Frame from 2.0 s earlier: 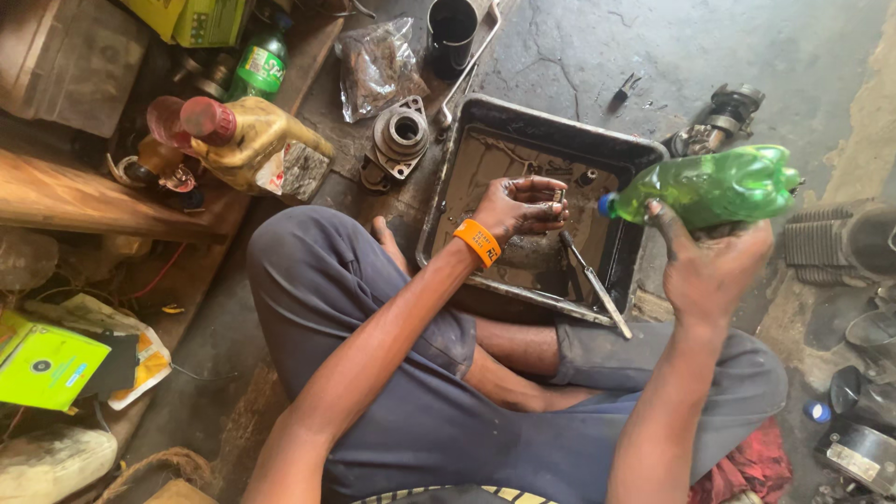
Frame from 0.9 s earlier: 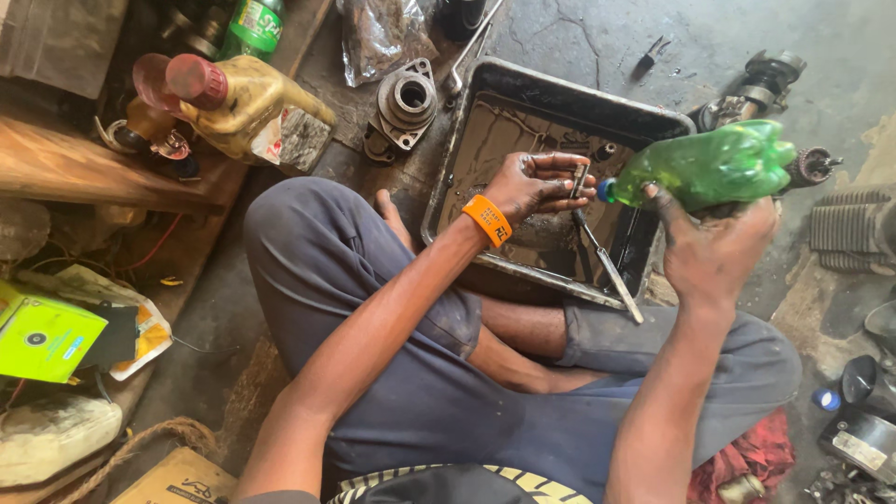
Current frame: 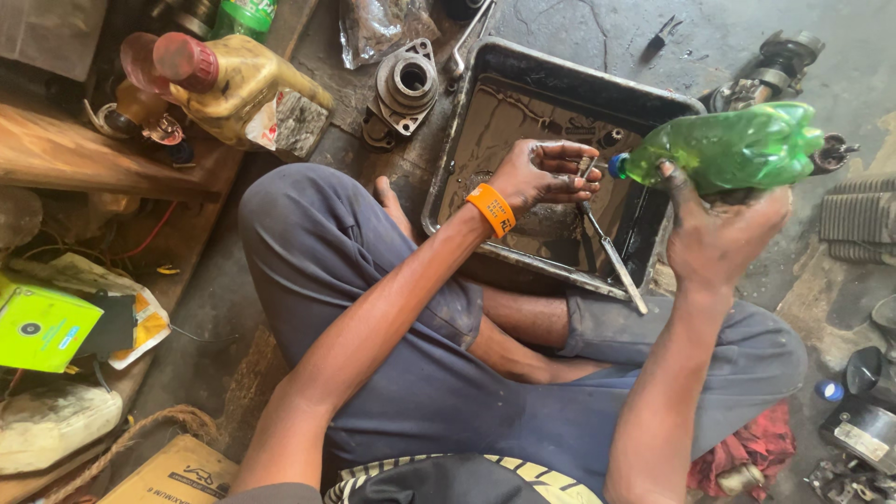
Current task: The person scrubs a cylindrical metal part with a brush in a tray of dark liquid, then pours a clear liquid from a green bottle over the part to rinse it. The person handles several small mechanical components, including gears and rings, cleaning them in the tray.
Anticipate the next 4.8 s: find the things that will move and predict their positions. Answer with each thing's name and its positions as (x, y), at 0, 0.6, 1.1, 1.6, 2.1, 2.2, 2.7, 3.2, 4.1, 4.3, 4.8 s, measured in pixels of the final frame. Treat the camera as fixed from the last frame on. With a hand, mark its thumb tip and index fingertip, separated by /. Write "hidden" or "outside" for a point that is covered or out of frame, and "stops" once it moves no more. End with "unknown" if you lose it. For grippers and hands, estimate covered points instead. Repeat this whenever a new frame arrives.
green plastic bottle with blue cap: (722, 150) (715, 149) (717, 150) (714, 154) (721, 147) (708, 147) (731, 159) (841, 217) (792, 382) (791, 383) (796, 394)
small metal bolts: (585, 167) (582, 172) (586, 174) (576, 177) (568, 177) (553, 169) (595, 210) hidden hidden (589, 18) (589, 18)
left hand: (580, 183)/(594, 153) (581, 183)/(590, 161) (582, 185)/(597, 162) (577, 179)/(583, 161) (570, 179)/(577, 163) (556, 182)/(569, 157) (543, 189)/(565, 186) (522, 104)/(550, 79) (560, 4)/outside (550, 38)/(555, 12) (480, 150)/(482, 123)
right hand: (668, 175)/(744, 162) (665, 175)/(735, 165) (661, 177)/(714, 165) (660, 178)/(715, 170) (667, 171)/(719, 155) (670, 163)/(703, 148) (720, 170)/(722, 152) (830, 234)/(825, 211) (800, 365)/(808, 355) (802, 363)/(816, 354) (801, 376)/(818, 380)

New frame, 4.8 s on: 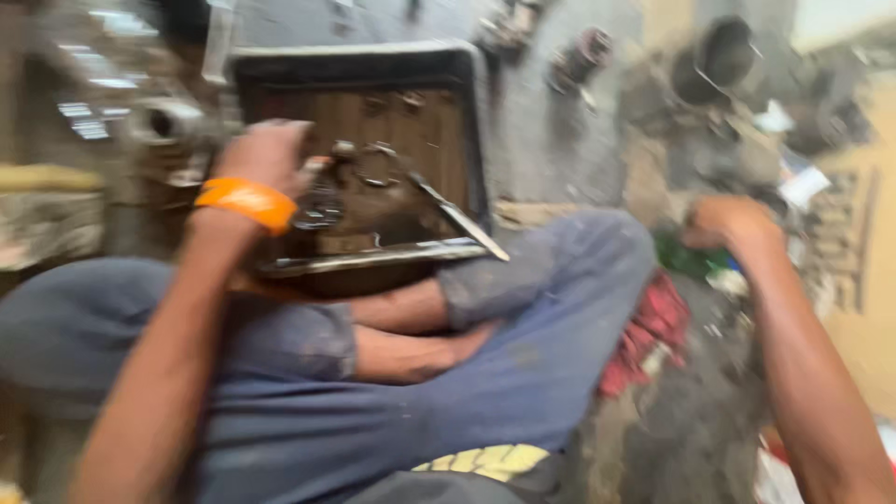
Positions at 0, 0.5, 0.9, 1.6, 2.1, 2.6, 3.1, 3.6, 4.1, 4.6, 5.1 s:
green plastic bottle with blue cap: (689, 255) (719, 243) (696, 256) stops
long-handled cleaning brush: (456, 216) (456, 216) (456, 216) (454, 174) (425, 159) (404, 154) (398, 156) (393, 171) (399, 162) (394, 162) (408, 156)
small cylindrical metal part: (343, 150) (343, 150) (350, 151) (343, 139) (359, 138) (352, 145) (346, 151) (355, 157) (359, 159) (349, 162) (357, 152)
left hand: (316, 163)/(306, 135) (354, 145)/(356, 120) (366, 125)/(358, 112) (348, 109)/(357, 126) (367, 140)/(370, 141) (379, 140)/(379, 142) (372, 142)/(362, 137) (376, 153)/(365, 139) (376, 155)/(370, 148) (367, 150)/(358, 140) (365, 149)/(362, 135)
right hand: (687, 239)/(701, 235) (693, 222)/(711, 212) (523, 182)/(528, 147) (475, 180)/(470, 158) (461, 170)/(456, 150) (437, 167)/(429, 153) (427, 174)/(417, 159) (437, 187)/(416, 154) (438, 190)/(424, 168) (429, 182)/(420, 168) (439, 181)/(430, 172)

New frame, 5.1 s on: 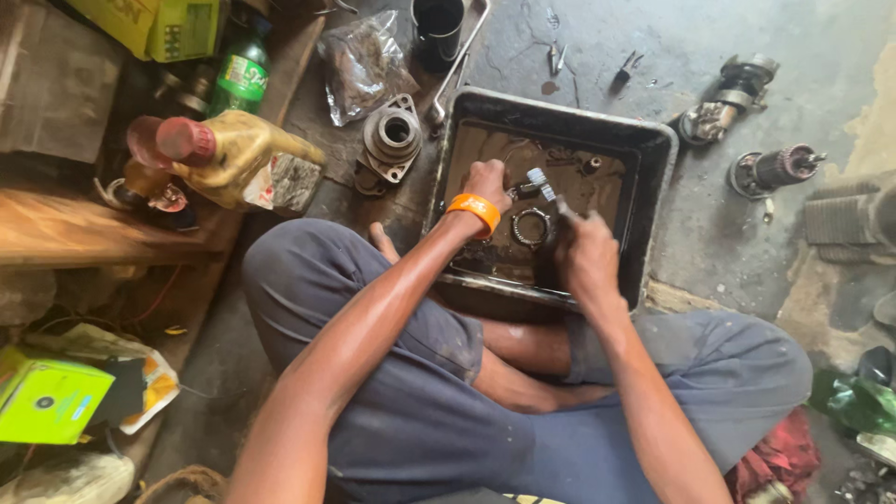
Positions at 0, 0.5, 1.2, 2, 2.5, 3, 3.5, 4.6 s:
long-handled cleaning brush: (560, 206) (552, 211) (577, 208) (549, 184) (547, 191) (546, 198) (544, 206) (543, 210)
small cylindrical metal part: (524, 190) (520, 198) (517, 180) (516, 174) (513, 174) (510, 174) (507, 175) (515, 180)
left hand: (511, 186)/(512, 173) (513, 192)/(514, 181) (519, 163)/(512, 160) (528, 166)/(515, 159) (537, 150)/(523, 148) (541, 159)/(526, 144) (515, 173)/(520, 167) (516, 185)/(514, 154)
right hand: (567, 235)/(561, 224) (564, 234)/(557, 222) (574, 228)/(579, 210) (544, 195)/(548, 166) unknown

